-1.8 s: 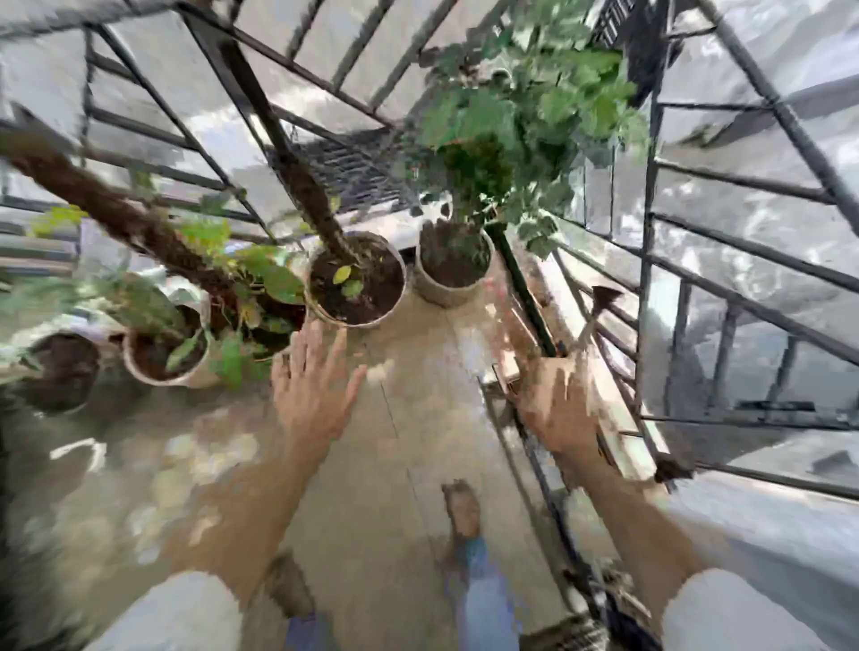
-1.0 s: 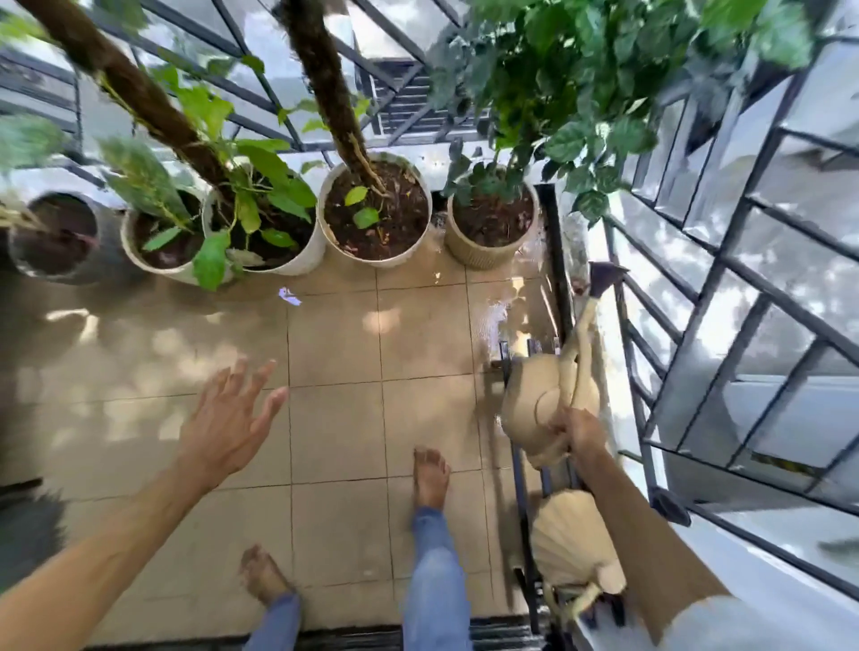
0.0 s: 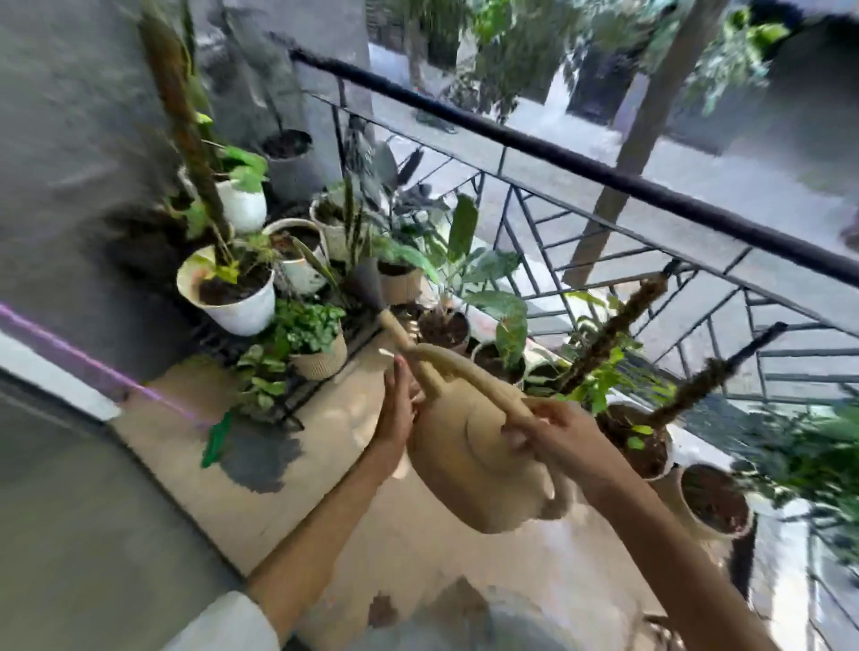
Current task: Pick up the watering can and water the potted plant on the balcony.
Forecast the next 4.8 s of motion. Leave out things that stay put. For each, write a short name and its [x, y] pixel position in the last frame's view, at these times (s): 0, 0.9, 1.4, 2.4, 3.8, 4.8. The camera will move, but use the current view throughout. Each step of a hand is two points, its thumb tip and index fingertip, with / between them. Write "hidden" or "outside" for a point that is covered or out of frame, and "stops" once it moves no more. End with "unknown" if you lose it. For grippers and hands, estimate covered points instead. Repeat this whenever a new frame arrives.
beige watering can with black nozzle: [476, 450] [239, 212] [165, 156] [107, 141] [119, 133] [102, 59]
left hand: [398, 360]/[424, 368] [153, 145]/[198, 172] [69, 113]/[125, 138] [96, 140]/[120, 145] [126, 117]/[160, 142] [132, 67]/[120, 61]
right hand: [508, 424]/[507, 437] [262, 165]/[259, 142] [177, 89]/[187, 116] [86, 65]/[94, 64] [78, 39]/[93, 44] outside

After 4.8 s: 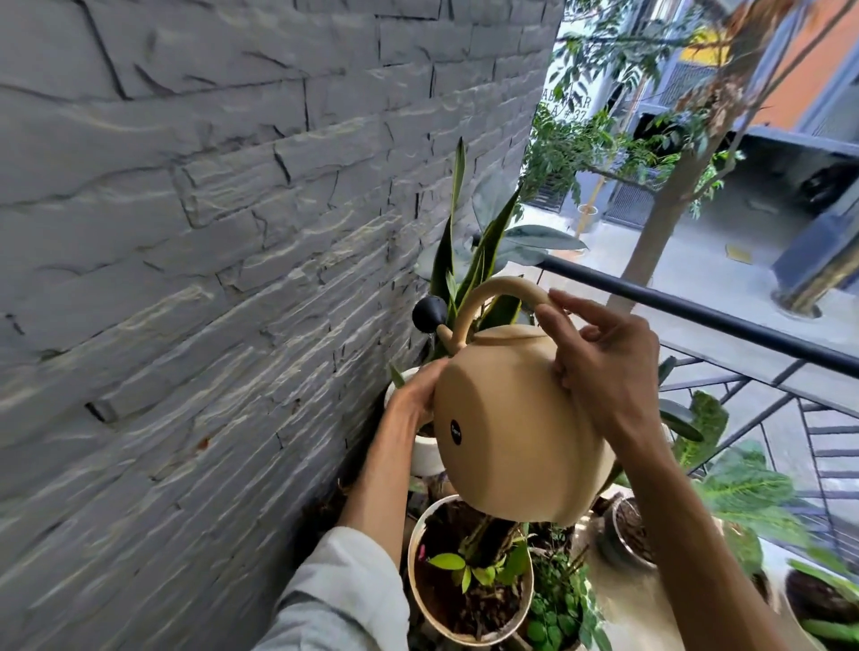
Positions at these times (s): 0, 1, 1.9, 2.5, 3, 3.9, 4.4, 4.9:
beige watering can with black nozzle: [518, 419] [699, 489] outside outside [743, 328] [640, 295] [655, 299] [705, 307]
left hand: [465, 373]/[469, 378] [570, 424]/[515, 406] outside [769, 377]/[741, 360] [659, 315]/[618, 311] [576, 293]/[549, 294] [589, 297]/[558, 298] [630, 305]/[599, 303]
right hand: [548, 307]/[557, 289] [804, 408]/[763, 430] outside outside [793, 248]/[770, 246] [647, 228]/[637, 229] [667, 227]/[656, 229] [721, 237]/[711, 237]

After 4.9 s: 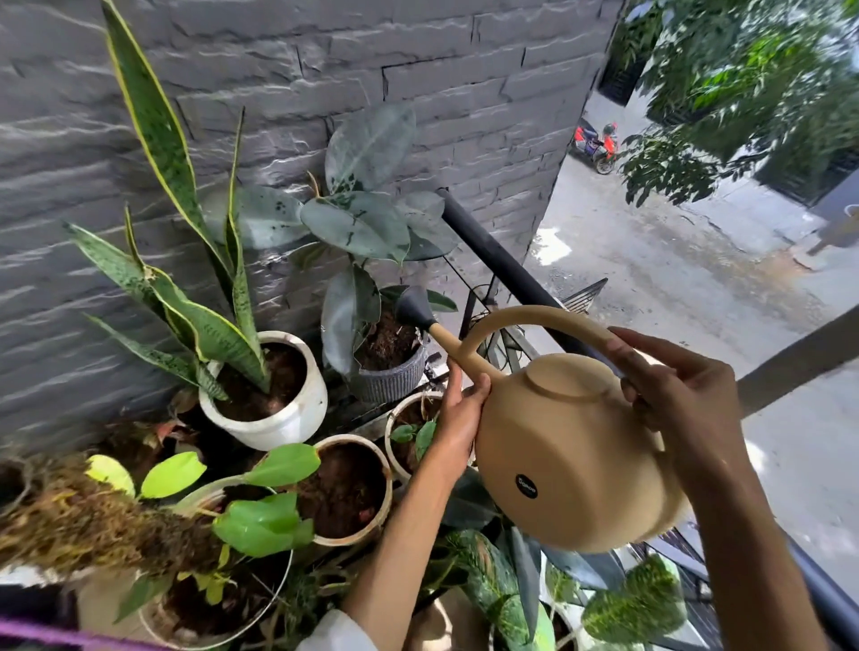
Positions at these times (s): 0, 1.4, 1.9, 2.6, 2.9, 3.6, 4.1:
beige watering can with black nozzle: [569, 448] [572, 463] [512, 468] [474, 511] [464, 557] outside outside
left hand: [493, 377]/[460, 350] [495, 399]/[469, 374] [421, 448]/[384, 429] [386, 471]/[363, 450] [376, 498]/[347, 470] outside outside
right hand: [625, 335]/[621, 324] [598, 360]/[599, 351] [511, 395]/[503, 379] [453, 427]/[451, 412] [458, 490]/[457, 492] outside outside

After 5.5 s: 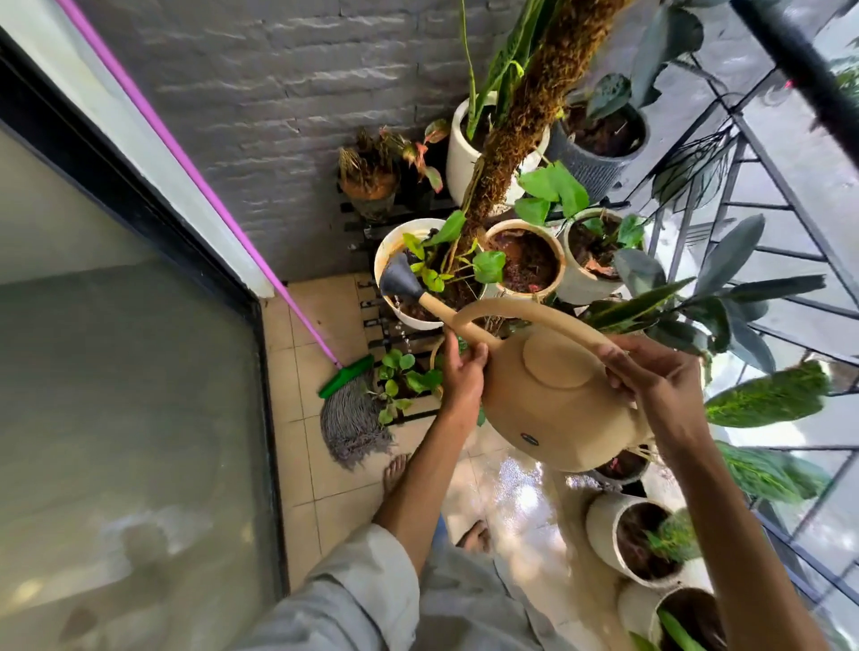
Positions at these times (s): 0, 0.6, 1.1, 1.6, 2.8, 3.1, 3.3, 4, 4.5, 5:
beige watering can with black nozzle: [556, 392] [562, 422] [564, 409] [649, 430] [713, 403] [706, 393] [709, 385] [774, 343] outside outside
left hand: [487, 351]/[453, 326] [491, 385]/[456, 362] [489, 374]/[451, 356] [561, 372]/[531, 340] [622, 352]/[579, 339] [613, 349]/[572, 338] [617, 339]/[575, 327] [654, 299]/[598, 293] [755, 258]/[717, 249] outside/[807, 282]
right hand: [606, 346]/[598, 342] [606, 383]/[599, 374] [613, 369]/[606, 363] [726, 388]/[718, 381] [764, 334]/[754, 326] [752, 319]/[743, 312] [758, 310]/[757, 302] outside outside outside

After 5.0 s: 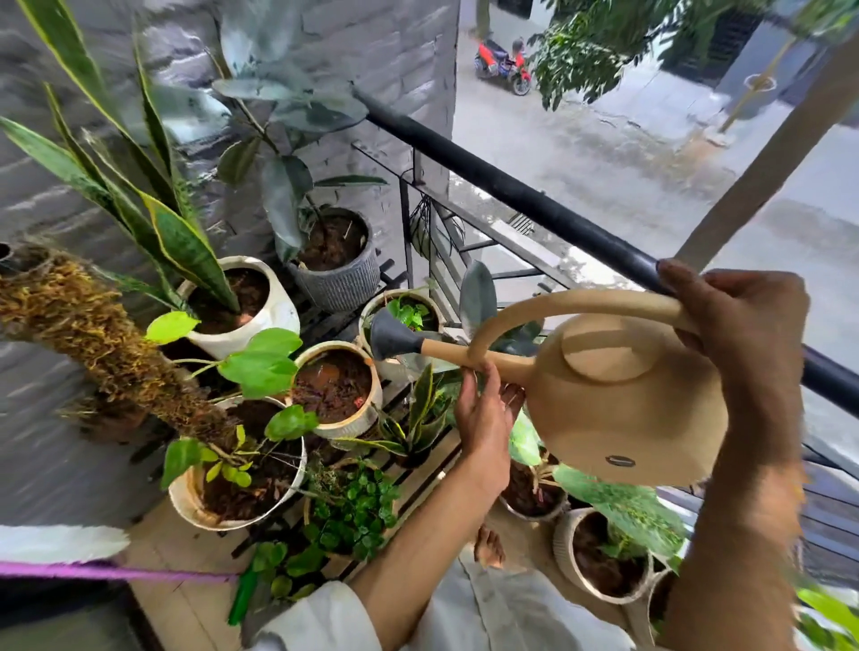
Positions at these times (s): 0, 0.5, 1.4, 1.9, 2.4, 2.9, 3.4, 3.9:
beige watering can with black nozzle: [620, 395] [636, 372] [587, 392] [574, 389] [615, 381] [638, 381] [648, 318] [642, 324]
left hand: [502, 359]/[484, 357] [503, 369]/[492, 366] [468, 372]/[479, 373] [463, 363]/[475, 367] [510, 326]/[518, 333] [550, 311]/[559, 330] [554, 265]/[563, 288] [531, 292]/[539, 307]
right hand: [665, 252]/[661, 294] [667, 239]/[674, 288] [631, 247]/[628, 290] [635, 246]/[632, 290] [740, 240]/[716, 296] [689, 272]/[697, 279] [696, 196]/[701, 208] [661, 205]/[668, 212]

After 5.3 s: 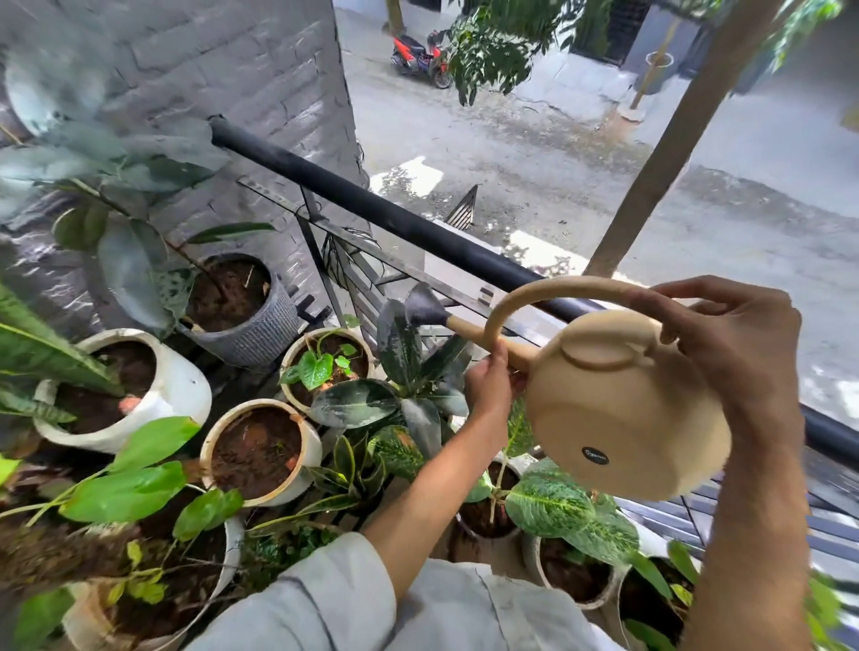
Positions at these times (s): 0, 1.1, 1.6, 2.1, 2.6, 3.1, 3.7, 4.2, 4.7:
beige watering can with black nozzle: [623, 400] [634, 467] [623, 527] outside outside outside outside outside outside
left hand: [504, 347]/[519, 360] [493, 407]/[510, 414] [507, 408]/[514, 413] [621, 489]/[625, 496] [710, 584]/[719, 603] [717, 598]/[722, 604] [672, 596]/[682, 604] [667, 604]/[679, 610] [639, 571]/[652, 579]
right hand: [636, 287]/[650, 292] [655, 367]/[665, 360] [723, 453]/[730, 454] outside outside outside outside outside outside

